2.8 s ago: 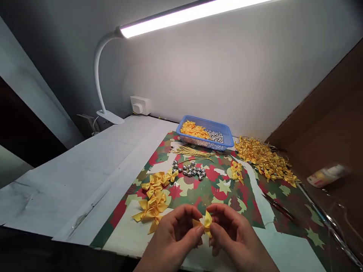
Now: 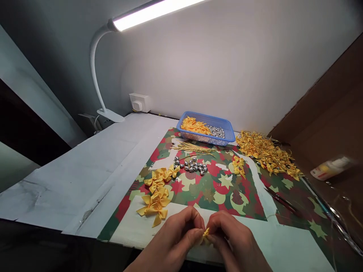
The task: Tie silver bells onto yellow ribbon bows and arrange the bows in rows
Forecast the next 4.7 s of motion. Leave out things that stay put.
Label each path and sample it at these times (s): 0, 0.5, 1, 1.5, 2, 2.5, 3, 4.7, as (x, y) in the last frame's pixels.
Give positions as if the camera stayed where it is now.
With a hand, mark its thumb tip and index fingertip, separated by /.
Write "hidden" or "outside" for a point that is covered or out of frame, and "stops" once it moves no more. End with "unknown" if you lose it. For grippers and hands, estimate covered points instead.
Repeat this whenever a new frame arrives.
yellow ribbon bow: (205, 236) (205, 224) (202, 223) (203, 221) (208, 225) (205, 216) (204, 222) (240, 175)
left hand: (206, 225)/(201, 238) (207, 230)/(205, 221) (188, 211)/(192, 216) (204, 217)/(200, 229) (206, 219)/(201, 234) (205, 212)/(199, 227) (206, 217)/(204, 223) unknown
right hand: (213, 232)/(213, 242) (213, 229)/(209, 233) (213, 223)/(211, 227) (214, 222)/(211, 228) (212, 212)/(213, 225) (214, 215)/(210, 218) (208, 220)/(208, 235) (239, 171)/(242, 173)

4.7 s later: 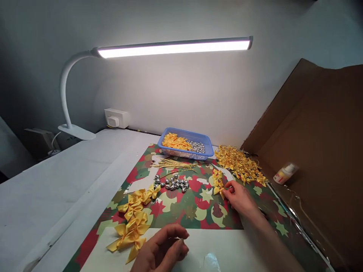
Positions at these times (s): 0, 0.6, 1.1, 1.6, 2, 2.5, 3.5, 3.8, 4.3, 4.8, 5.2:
yellow ribbon bow: hidden (142, 233) (157, 226) (180, 244) (207, 253) (206, 256) (199, 271) (197, 264) outside (204, 270) outside
right hand: (220, 186)/(223, 188) (154, 239)/(147, 243) (161, 234)/(165, 244) (197, 240)/(186, 244) (212, 253)/(205, 260) (212, 255)/(208, 261) (211, 267)/outside (213, 260)/outside (214, 266)/outside outside (207, 270)/(200, 253)

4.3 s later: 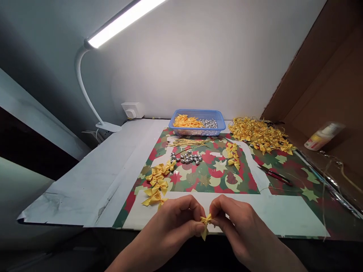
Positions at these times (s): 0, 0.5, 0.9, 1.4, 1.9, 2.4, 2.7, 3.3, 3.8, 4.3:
yellow ribbon bow: (206, 223) (210, 218) (209, 220) (209, 217) (206, 215) (205, 212) (205, 212) (202, 210) (202, 209) (201, 206)
left hand: (205, 226)/(198, 229) (210, 223)/(198, 231) (195, 195)/(196, 199) (209, 218)/(208, 224) (197, 213)/(198, 229) (204, 212)/(202, 209) (203, 214)/(201, 210) (202, 213)/(201, 210) (204, 212)/(207, 213) (199, 208)/(200, 206)
right hand: (219, 217)/(219, 227) (213, 221)/(208, 220) (212, 219)/(206, 207) (207, 217)/(205, 223) (204, 217)/(206, 222) (207, 204)/(206, 208) (207, 204)/(206, 211) (204, 202)/(203, 214) (202, 202)/(205, 215) (206, 196)/(204, 197)

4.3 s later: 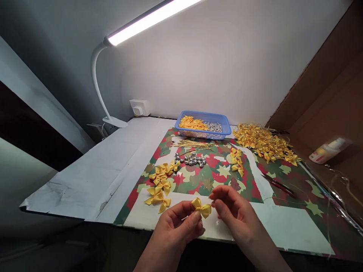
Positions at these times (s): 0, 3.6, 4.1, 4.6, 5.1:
yellow ribbon bow: (201, 209) (224, 148) stops
yellow ribbon bow: hidden hidden (168, 171) (179, 179) (200, 203)
right hand: (212, 199)/(209, 199) (231, 168)/(223, 160) (184, 175)/(172, 172) (194, 175)/(186, 178) (222, 201)/(214, 199)

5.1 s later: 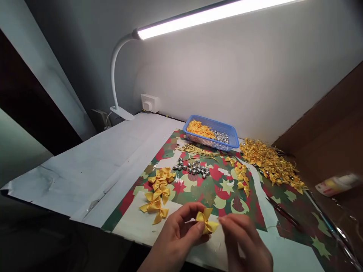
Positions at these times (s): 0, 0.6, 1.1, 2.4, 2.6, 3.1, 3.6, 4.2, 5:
yellow ribbon bow: (206, 221) (222, 224) (212, 236) (209, 233) (207, 234) (207, 232) (207, 226) (205, 222) (234, 166)
left hand: (208, 219)/(208, 211) (222, 227)/(222, 219) (211, 224)/(209, 230) (199, 226)/(197, 240) (198, 227)/(197, 242) (201, 228)/(197, 242) (205, 228)/(205, 207) (206, 219)/(200, 208) (204, 213)/(203, 204)
right hand: (229, 223)/(221, 219) (226, 218)/(222, 226) (215, 225)/(212, 220) (214, 230)/(214, 242) (217, 230)/(214, 244) (216, 231)/(216, 243) (214, 231)/(208, 225) (221, 210)/(209, 207) (231, 162)/(233, 162)

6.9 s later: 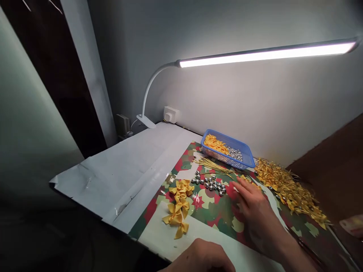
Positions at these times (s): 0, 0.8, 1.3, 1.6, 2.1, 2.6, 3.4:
yellow ribbon bow: hidden (203, 199) (232, 229) (248, 244) (242, 244) (242, 247) (239, 258)
left hand: outside outside (238, 225)/(235, 228) (255, 237)/(242, 236) (244, 238)/(245, 242) (250, 243)/(245, 247) (232, 253)/(234, 262)
right hand: (235, 192)/(228, 185) (213, 203)/(214, 211) (240, 242)/(237, 243) (255, 234)/(242, 228) (248, 237)/(238, 232) (246, 243)/(238, 247) (244, 253)/(247, 263)

